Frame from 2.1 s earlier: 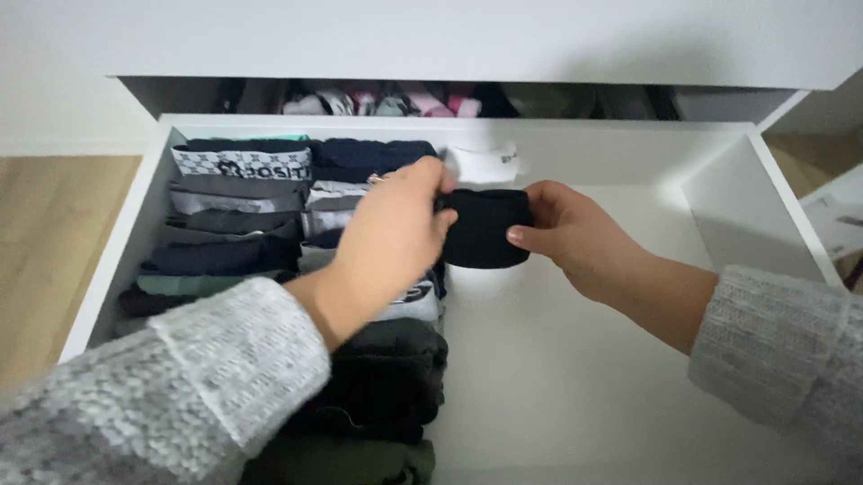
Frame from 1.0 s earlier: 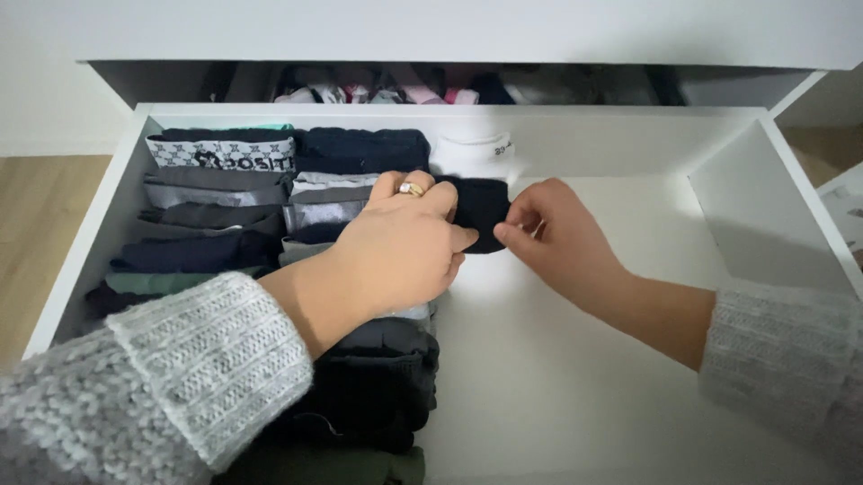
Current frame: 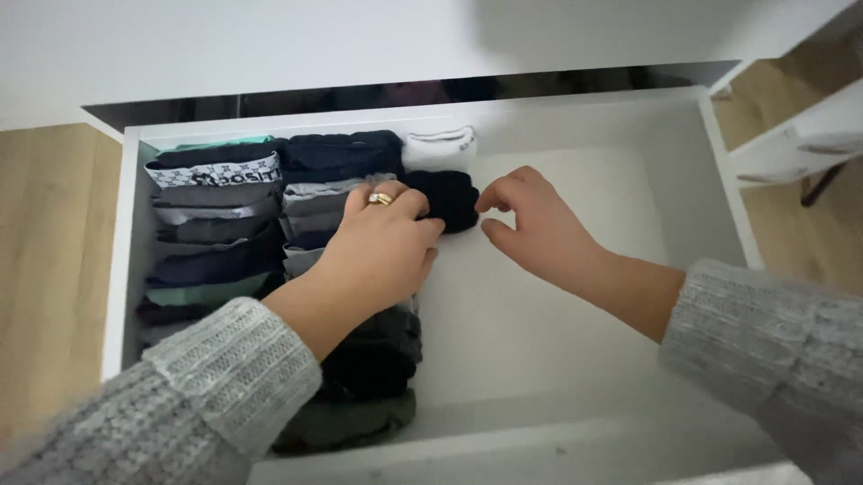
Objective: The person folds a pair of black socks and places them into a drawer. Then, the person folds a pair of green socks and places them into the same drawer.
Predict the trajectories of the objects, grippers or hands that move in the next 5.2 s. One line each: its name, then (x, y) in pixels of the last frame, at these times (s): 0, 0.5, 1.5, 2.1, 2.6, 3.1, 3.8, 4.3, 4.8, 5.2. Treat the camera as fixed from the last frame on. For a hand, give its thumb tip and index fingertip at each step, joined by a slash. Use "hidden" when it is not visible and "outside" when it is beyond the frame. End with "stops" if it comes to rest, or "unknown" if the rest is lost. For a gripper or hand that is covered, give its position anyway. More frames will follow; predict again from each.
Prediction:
left hand: (429, 255)/(433, 236) (492, 303)/(498, 249) outside unknown
right hand: (487, 222)/(479, 208) (590, 250)/(579, 234) unknown

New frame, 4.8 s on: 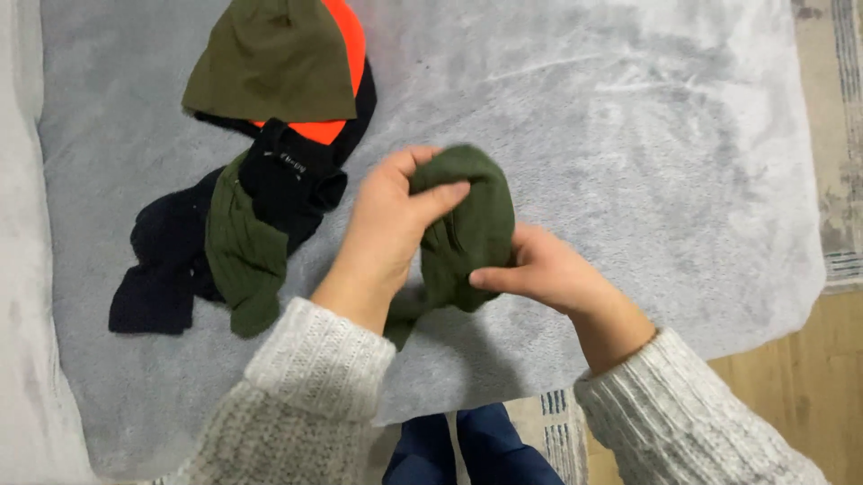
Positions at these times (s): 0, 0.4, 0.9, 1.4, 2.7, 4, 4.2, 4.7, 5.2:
green ribbed sock: (462, 229) (564, 191) (497, 201) (510, 212) (524, 228) stops
green ribbed sock: (244, 247) (244, 247) (244, 247) (244, 247) (244, 247) (236, 234) (229, 233) (230, 273) (448, 330)
left hand: (473, 187)/(460, 160) (507, 289)/(586, 253) (509, 348)/(502, 335) (485, 329)/(474, 312) (495, 333)/(481, 322) (265, 254)/(250, 239) (210, 272)/(193, 256) (209, 284)/(184, 278) (433, 359)/(431, 336)
right hand: (462, 288)/(455, 254) (531, 115)/(533, 77) (524, 238)/(513, 223) (540, 241)/(527, 211) (518, 334)/(530, 308) (486, 297)/(490, 280) (474, 292)/(471, 280) (399, 299)/(392, 300) (472, 342)/(440, 317)

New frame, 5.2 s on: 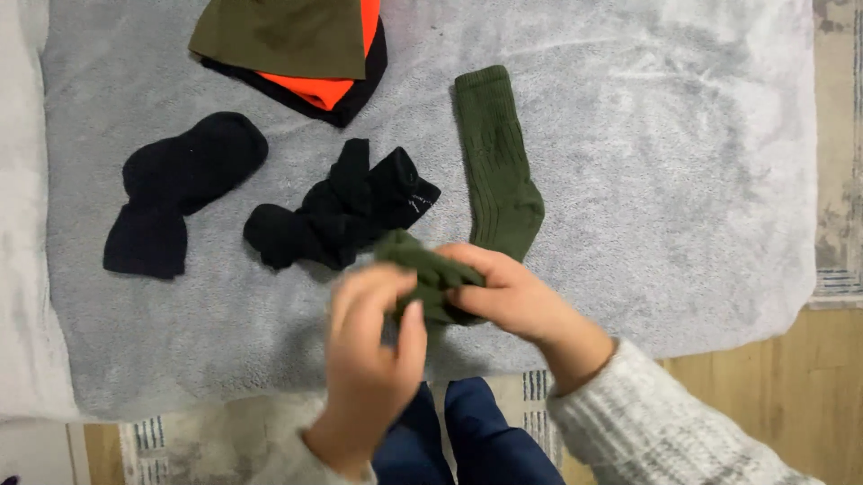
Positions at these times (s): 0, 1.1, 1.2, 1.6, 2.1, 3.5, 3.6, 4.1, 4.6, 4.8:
green ribbed sock: (500, 172) (500, 172) (500, 172) (500, 172) (500, 172) (538, 203) (541, 203) (551, 198) (549, 179) (569, 173)
green ribbed sock: (429, 279) (546, 270) (545, 269) (538, 195) (505, 177) (500, 199) (501, 197) (498, 195) (497, 185) (501, 180)
left hand: (411, 304)/(412, 282) (526, 334)/(539, 323) (534, 345)/(536, 315) (518, 293)/(508, 257) (500, 260)/(489, 256) (458, 290)/(484, 277) (473, 281)/(483, 262) (484, 222)/(469, 236) (480, 221)/(464, 220) (498, 246)/(498, 229)
right hand: (453, 298)/(424, 271) (577, 255)/(567, 243) (593, 260)/(583, 228) (579, 149)/(597, 115) (520, 186)/(544, 156) (502, 305)/(491, 277) (511, 282)/(515, 260) (530, 241)/(536, 243) (501, 283)/(498, 241) (517, 269)/(506, 234)

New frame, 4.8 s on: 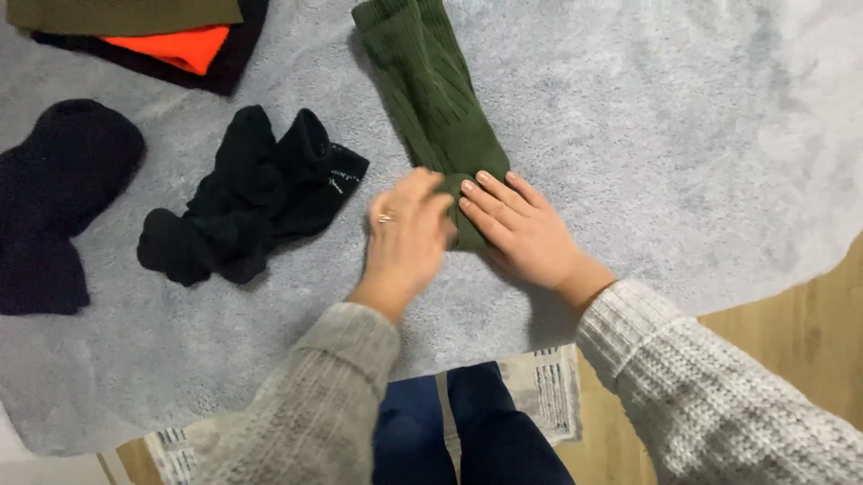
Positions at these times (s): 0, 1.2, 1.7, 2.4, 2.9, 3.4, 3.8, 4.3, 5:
green ribbed sock: (448, 132) (447, 154) (435, 152) (411, 134) (406, 131) (420, 138) (417, 90) (388, 113) (309, 305)
green ribbed sock: (445, 132) (447, 159) (447, 163) (444, 155) (438, 155) (443, 154) (434, 108) (420, 155) (424, 220)
left hand: (456, 219)/(451, 197) (433, 214)/(419, 188) (431, 210)/(414, 182) (435, 211)/(438, 154) (410, 198)/(428, 144) (420, 220)/(420, 161) (393, 109)/(391, 108) (378, 121)/(385, 153) (434, 253)/(339, 191)
right hand: (486, 241)/(461, 203) (479, 132)/(471, 120) (472, 109)/(477, 100) (488, 19)/(467, 13) (476, 136)/(447, 120) (476, 183)/(468, 139) (459, 70)/(470, 37) (415, 209)/(435, 151) (452, 246)/(434, 247)

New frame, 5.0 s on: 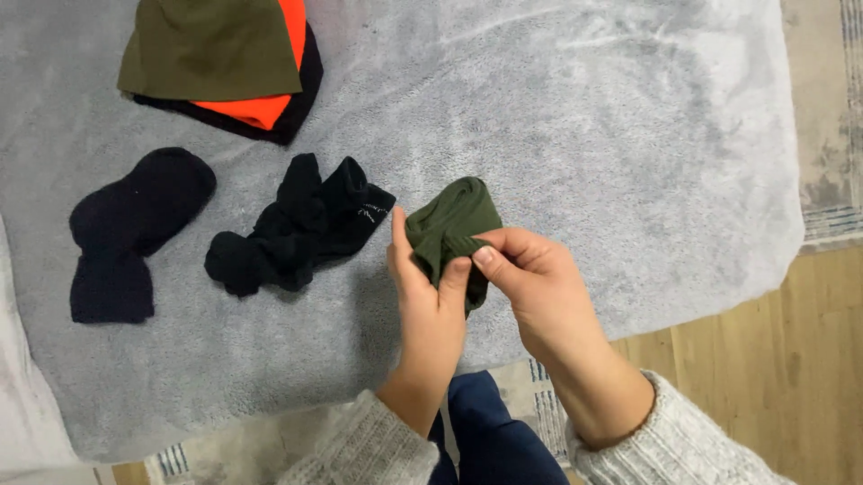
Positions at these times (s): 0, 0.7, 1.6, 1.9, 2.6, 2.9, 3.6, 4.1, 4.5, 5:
green ribbed sock: (453, 232) (439, 258) (454, 303) (444, 318) (469, 309) (494, 312) (551, 348) (526, 339) (547, 331) (527, 356)
green ribbed sock: (453, 232) (439, 258) (454, 303) (444, 318) (469, 309) (494, 312) (551, 348) (526, 339) (547, 331) (527, 356)
left hand: (461, 254)/(391, 213) (427, 284)/(404, 249) (414, 287)/(429, 285) (403, 294)/(415, 288) (435, 292)/(451, 300) (465, 284)/(480, 299) (525, 282)/(538, 301) (491, 262)/(464, 267) (470, 285)/(454, 294) (422, 195)/(430, 219)
right hand: (473, 249)/(461, 250) (466, 298)/(460, 299) (518, 233)/(507, 245) (469, 290)/(474, 292) (496, 216)/(498, 235) (490, 219)/(490, 232) (516, 209)/(506, 244) (567, 228)/(551, 255) (627, 219)/(594, 234) (587, 265)/(524, 274)

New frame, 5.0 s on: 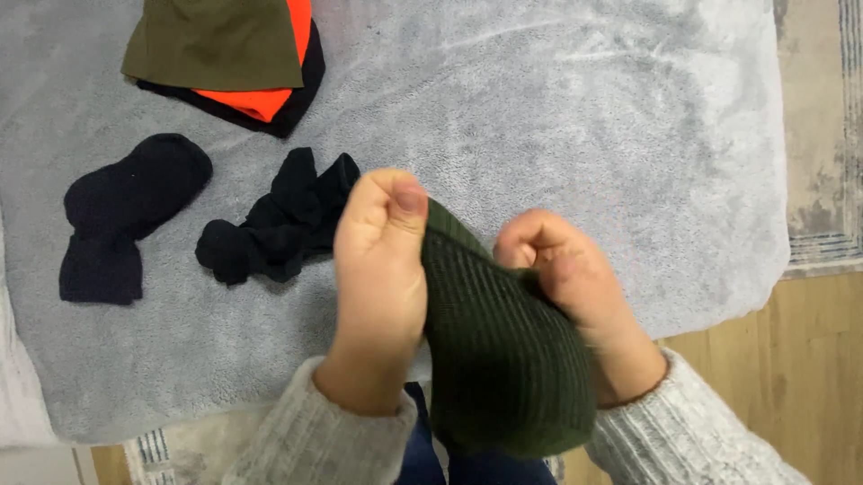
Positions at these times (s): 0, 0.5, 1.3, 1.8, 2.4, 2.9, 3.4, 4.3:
green ribbed sock: (506, 344) (515, 345) (393, 265) (281, 252) (147, 227) (166, 225) (159, 252) outside
green ribbed sock: (506, 344) (515, 345) (393, 265) (281, 252) (147, 227) (166, 225) (159, 252) outside
left hand: (414, 183)/(421, 208) (481, 216)/(467, 203) (349, 224)/(363, 229) (232, 254)/(234, 206) (70, 243)/(89, 187) (102, 241)/(123, 198) (100, 266)/(124, 220) outside
right hand: (565, 256)/(509, 267) (590, 234)/(546, 273) (420, 229)/(429, 229) (344, 200)/(321, 206) (179, 189)/(195, 170) (200, 185)/(212, 181) (169, 225)/(197, 213) outside

